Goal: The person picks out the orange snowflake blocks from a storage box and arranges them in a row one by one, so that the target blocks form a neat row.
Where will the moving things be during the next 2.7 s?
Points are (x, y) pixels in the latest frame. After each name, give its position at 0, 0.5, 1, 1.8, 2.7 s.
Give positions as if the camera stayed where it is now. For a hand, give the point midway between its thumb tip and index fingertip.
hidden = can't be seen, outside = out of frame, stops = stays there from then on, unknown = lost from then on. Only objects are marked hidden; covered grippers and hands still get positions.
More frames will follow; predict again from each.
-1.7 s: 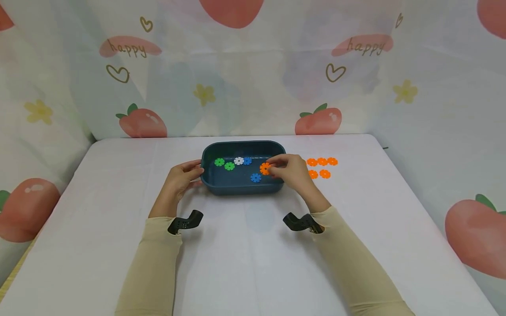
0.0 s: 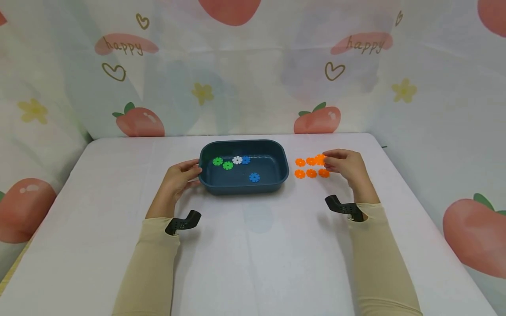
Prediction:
orange snowflake block: (321, 160) (329, 165) (332, 169) (334, 171) (335, 173)
right hand: (333, 154) (340, 162) (345, 166) (347, 167) (349, 168)

